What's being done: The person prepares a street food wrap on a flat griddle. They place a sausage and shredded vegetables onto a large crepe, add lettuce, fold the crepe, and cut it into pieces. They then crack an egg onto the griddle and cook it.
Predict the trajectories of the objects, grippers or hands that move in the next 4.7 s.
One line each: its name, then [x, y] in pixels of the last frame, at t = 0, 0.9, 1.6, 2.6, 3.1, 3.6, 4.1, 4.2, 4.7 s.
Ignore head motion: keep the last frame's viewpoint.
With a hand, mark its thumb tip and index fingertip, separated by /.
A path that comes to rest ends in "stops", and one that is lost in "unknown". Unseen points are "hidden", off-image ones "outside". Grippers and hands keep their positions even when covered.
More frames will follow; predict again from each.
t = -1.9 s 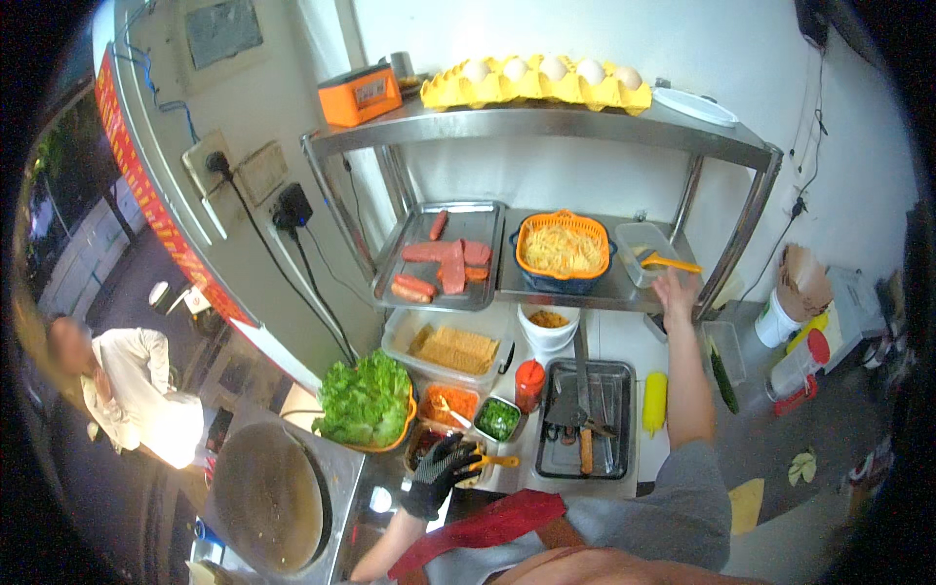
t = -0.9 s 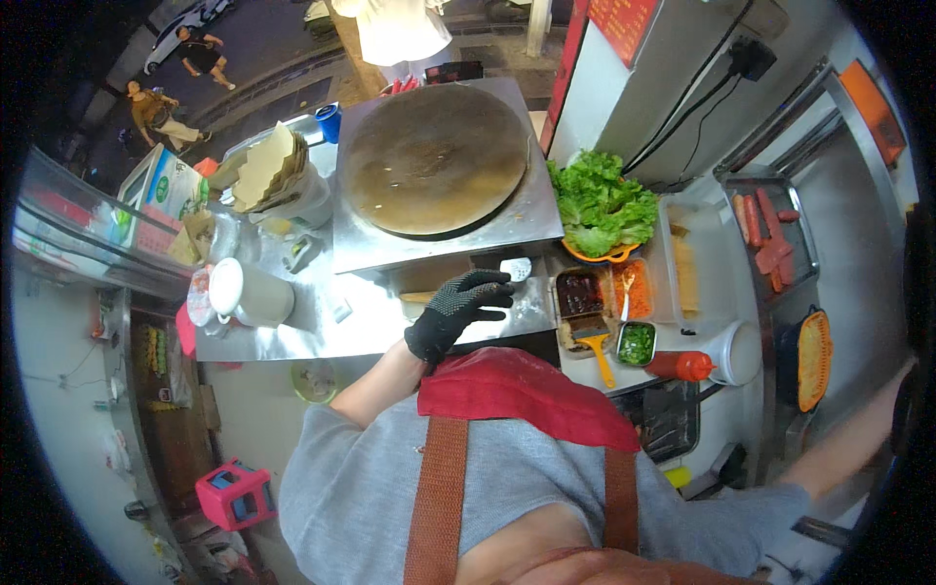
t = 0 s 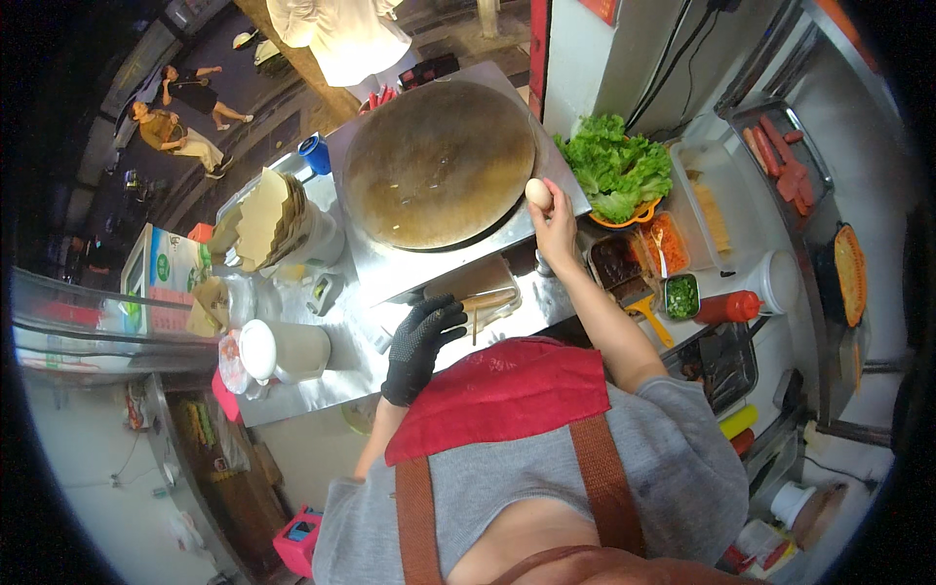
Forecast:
egg (shell): [538, 193] [468, 158] [450, 157] [440, 128] [426, 124] [430, 151] [398, 394] [397, 429] [376, 450]
left hand: [439, 312]/[451, 297] [442, 187]/[429, 164] [449, 162]/[447, 148] [422, 146]/[422, 122] [413, 141]/[417, 117] [432, 169]/[418, 139] [395, 386]/[395, 386] [388, 422]/[391, 423] [378, 440]/[369, 442]
right hand: [533, 205]/[548, 182] [468, 163]/[470, 146] [439, 154]/[440, 158] [435, 136]/[427, 117] [431, 128]/[420, 109] [422, 161]/[428, 136] [441, 344]/[431, 328] [449, 355]/[439, 343] [425, 383]/[420, 374]

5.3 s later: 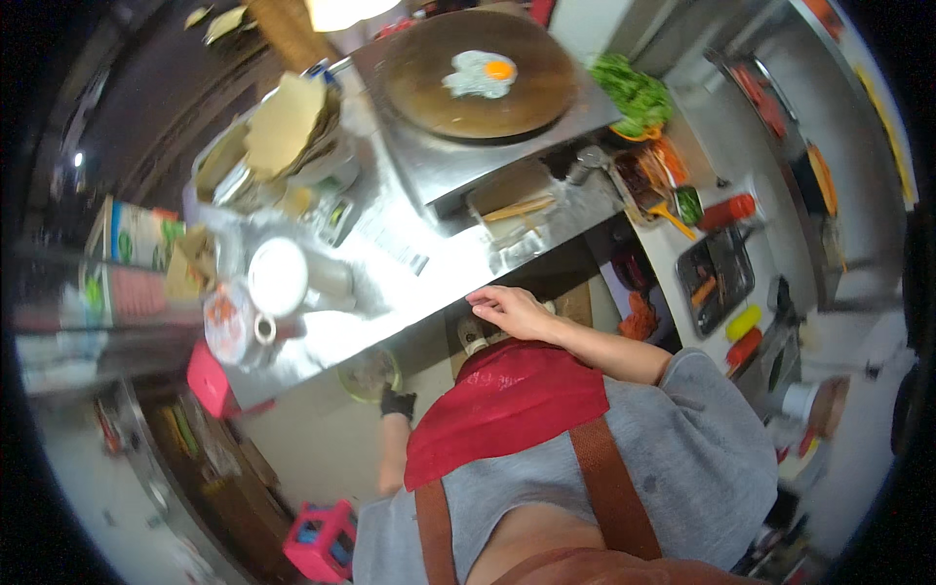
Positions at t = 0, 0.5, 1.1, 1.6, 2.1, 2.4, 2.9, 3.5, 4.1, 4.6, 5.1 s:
metal tongs: hidden [700, 294] [700, 294] [733, 292] [544, 112] [533, 101] [514, 101] [510, 99] [538, 90] [631, 109] [719, 271]
left hand: [381, 367]/[365, 366] [450, 291]/[436, 281] [501, 280]/[491, 273] [528, 270]/[524, 267] [504, 237]/[505, 231] [477, 234]/[479, 227] [486, 223]/[488, 216] [487, 226]/[489, 219] [498, 217]/[499, 210] [509, 211]/[510, 206] [545, 189]/[551, 203]
right hand: [480, 308]/[475, 298] [677, 268]/[673, 265] [710, 291]/[724, 287] [712, 289]/[723, 297] [585, 146]/[586, 126] [563, 130]/[565, 110] [547, 126]/[548, 103] [550, 124]/[552, 101] [576, 127]/[580, 100] [634, 150]/[639, 137] [713, 255]/[707, 260]

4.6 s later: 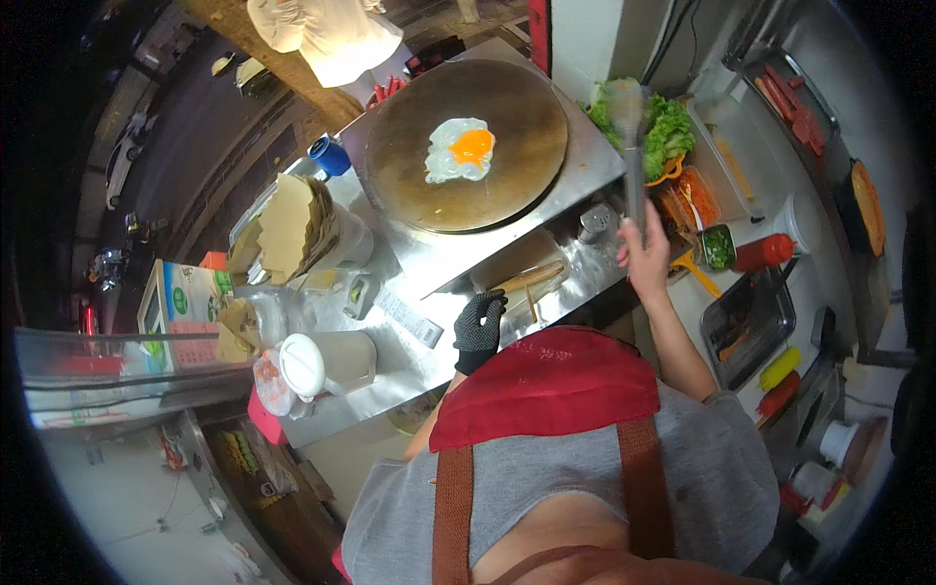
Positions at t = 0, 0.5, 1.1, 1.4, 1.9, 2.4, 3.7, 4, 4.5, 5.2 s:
metal tongs: [633, 161] [745, 329] [740, 351] [760, 330] [759, 336] [759, 336] [759, 336] [759, 336] hidden hidden
left hand: [498, 300]/[501, 293] [528, 281]/[540, 290] [541, 269]/[541, 275] [545, 279]/[547, 285] [566, 298]/[559, 302] [559, 333]/[553, 316] [425, 384]/[426, 383] [442, 387]/[442, 385] [540, 444]/[534, 437] [665, 569]/[667, 563]
right hand: [630, 224]/[639, 201] [736, 317]/[729, 321] [727, 340]/[732, 356] [740, 352]/[748, 366] [679, 285]/[690, 264] [670, 294]/[681, 269] [598, 480]/[610, 462] [572, 446]/[587, 426] [585, 556]/[603, 549] outside

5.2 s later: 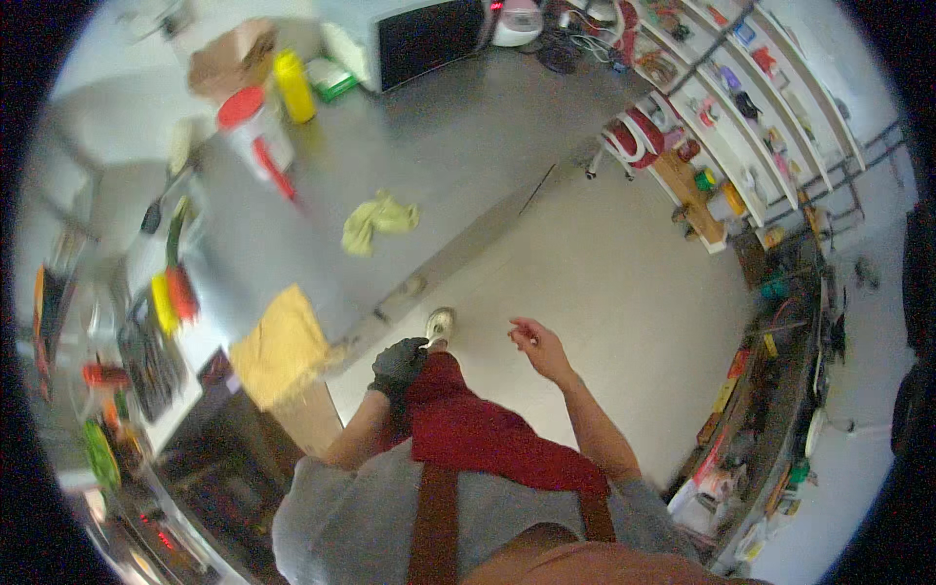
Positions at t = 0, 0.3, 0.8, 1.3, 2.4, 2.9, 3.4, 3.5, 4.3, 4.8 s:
stainless steel fridge door: [475, 246] [482, 248] [490, 251] [496, 253] [536, 405] stops
left hand: [428, 353]/[429, 344] [469, 249]/[468, 246] [546, 288]/[538, 289] [590, 299]/[580, 299] unknown
right hand: [514, 336]/[514, 324] [560, 192]/[557, 193] [570, 153]/[572, 165] [595, 187]/[588, 193] [466, 190]/[462, 194] [459, 204]/[454, 196] [459, 205]/[453, 195] [459, 204]/[454, 192] [462, 210]/[457, 199] [467, 208]/[462, 201]

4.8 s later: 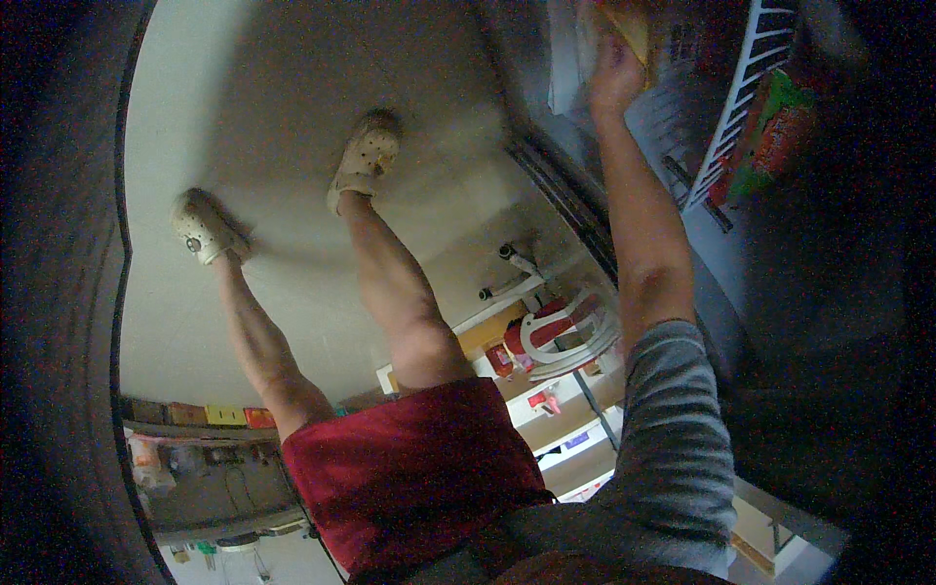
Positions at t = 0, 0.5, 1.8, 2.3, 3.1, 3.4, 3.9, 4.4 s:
stainless steel fridge door: [66, 263] [66, 263] [66, 263] [66, 263] [43, 287] hidden [130, 543] [130, 543]
flat dough sheets in plastic film: hidden hidden [526, 49] [483, 15] [371, 330] [449, 382] [474, 432] [342, 359]
right hand: [599, 39]/[614, 36] [585, 39]/[597, 33] [545, 44]/[553, 43] [540, 70]/[510, 72] [447, 370]/[434, 351] [488, 445]/[488, 421] [601, 352]/[578, 331] [470, 71]/[468, 60]

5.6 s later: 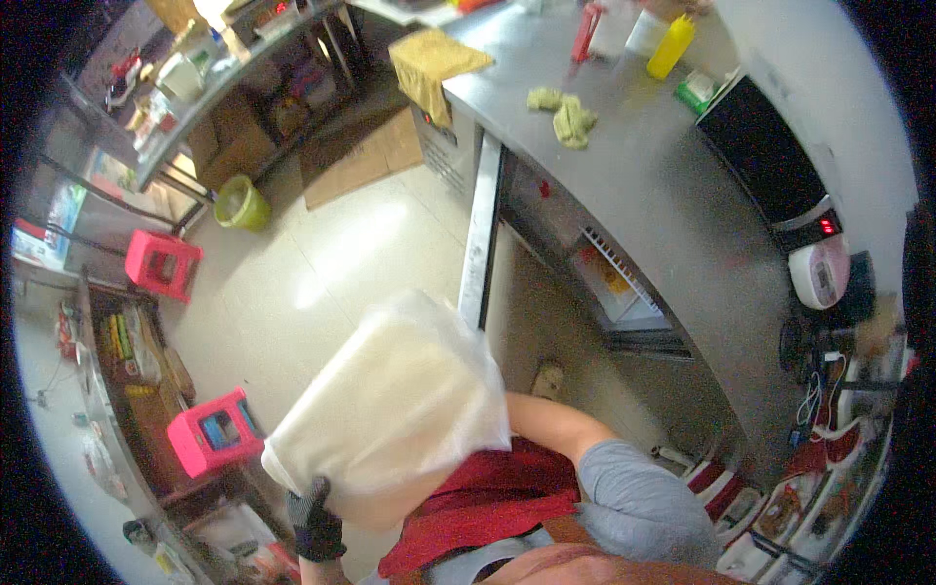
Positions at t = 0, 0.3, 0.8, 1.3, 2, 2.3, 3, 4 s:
stainless steel fridge door: [480, 241] [508, 257] [578, 242] [578, 242] hidden hidden hidden hidden
flat dough sheets in plastic film: [392, 412] [305, 373] [306, 342] [325, 226] outside outside [420, 31] [492, 32]
left hand: [331, 480]/[313, 457] [259, 432]/[276, 410] [261, 395]/[269, 371] [268, 283]/[278, 271] outside outside/[389, 5] [392, 22]/[400, 31] [446, 47]/[467, 48]
right hand: [417, 379]/[409, 373] [493, 388]/[497, 384] [432, 280]/[423, 274] [389, 186]/[389, 190] outside [387, 5]/outside [398, 47]/[399, 48] [555, 18]/[547, 29]

